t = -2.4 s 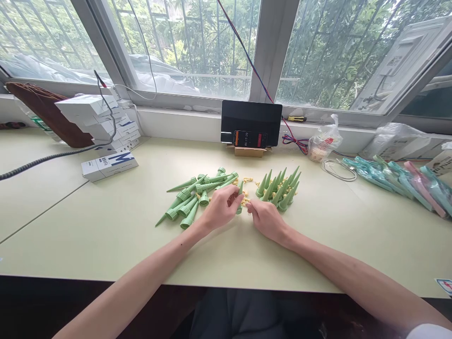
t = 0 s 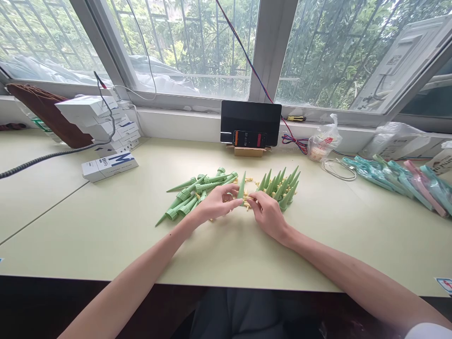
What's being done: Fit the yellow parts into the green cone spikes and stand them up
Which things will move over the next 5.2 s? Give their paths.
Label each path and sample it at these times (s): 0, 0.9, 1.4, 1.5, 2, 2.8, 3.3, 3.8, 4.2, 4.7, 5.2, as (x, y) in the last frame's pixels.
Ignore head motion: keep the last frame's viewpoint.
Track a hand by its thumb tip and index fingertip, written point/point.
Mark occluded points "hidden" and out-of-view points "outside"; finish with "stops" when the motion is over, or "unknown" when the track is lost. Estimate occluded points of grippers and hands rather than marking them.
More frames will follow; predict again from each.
right hand: (250, 199)/(247, 203) (250, 200)/(250, 207) (249, 201)/(252, 210) (249, 201)/(252, 210) (250, 200)/(253, 209) (250, 198)/(254, 208) (253, 197)/(248, 198) (250, 198)/(246, 198) (251, 199)/(247, 201) stops

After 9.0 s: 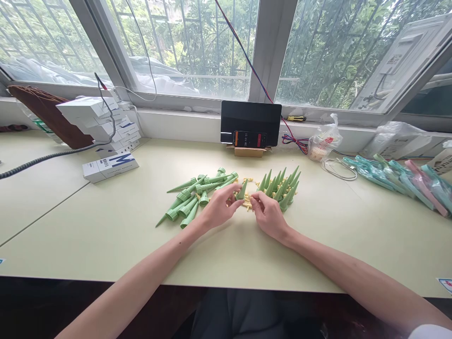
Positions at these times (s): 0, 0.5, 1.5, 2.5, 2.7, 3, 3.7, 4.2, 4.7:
right hand: (251, 199)/(250, 205) (251, 197)/(254, 209) (253, 196)/(251, 212) (252, 197)/(248, 193) (252, 197)/(249, 195) (253, 197)/(249, 197) (253, 197)/(253, 207) stops

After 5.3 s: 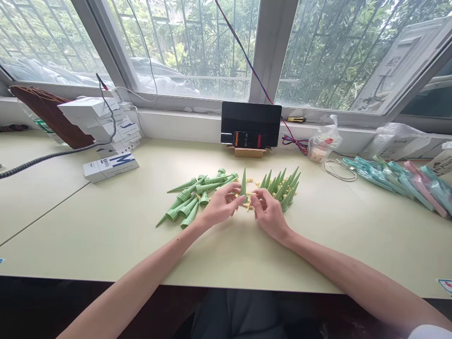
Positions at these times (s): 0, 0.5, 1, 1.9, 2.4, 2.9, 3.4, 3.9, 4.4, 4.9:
green cone spike: (244, 186) (244, 187) (245, 192) (248, 190) (249, 190) (250, 190) (251, 192) (251, 192) (246, 191) (242, 189)
left hand: (247, 197)/(245, 191) (246, 192)/(245, 193) (244, 191)/(245, 194) (247, 196)/(248, 194) (247, 199)/(248, 192) (248, 201)/(248, 193) (249, 202)/(250, 194) (251, 205)/(252, 194) (252, 206)/(250, 198) (248, 197)/(246, 197)
right hand: (252, 197)/(251, 198) (251, 200)/(250, 194) (248, 202)/(248, 202) (248, 204)/(250, 208) (249, 204)/(252, 210) (251, 203)/(254, 213) (254, 200)/(259, 214) (255, 197)/(261, 212) (255, 196)/(254, 203) (250, 201)/(247, 194)

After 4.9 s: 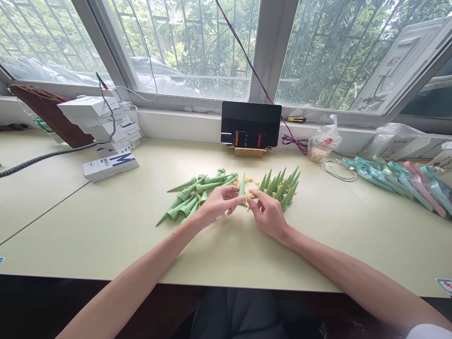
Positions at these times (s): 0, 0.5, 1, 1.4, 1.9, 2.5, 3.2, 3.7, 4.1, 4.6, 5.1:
left hand: (248, 197)/(245, 197) (247, 197)/(245, 199) (247, 197)/(245, 202) (249, 201)/(247, 199) (247, 204)/(248, 194) (246, 202)/(252, 195) (247, 196)/(245, 192) (247, 195)/(243, 196) (248, 196)/(241, 205) stops
right hand: (250, 200)/(247, 194) (250, 201)/(246, 202) (250, 202)/(250, 209) (250, 202)/(252, 213) (250, 202)/(255, 213) (250, 202)/(254, 213) (248, 201)/(247, 197) stops

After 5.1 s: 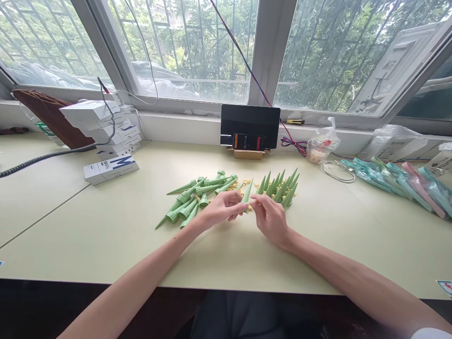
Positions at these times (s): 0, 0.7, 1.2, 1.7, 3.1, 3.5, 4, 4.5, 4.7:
right hand: (254, 204)/(249, 201) (257, 202)/(253, 199) (258, 200)/(256, 198) (258, 200)/(257, 196) (251, 202)/(252, 208) (252, 202)/(256, 211) stops

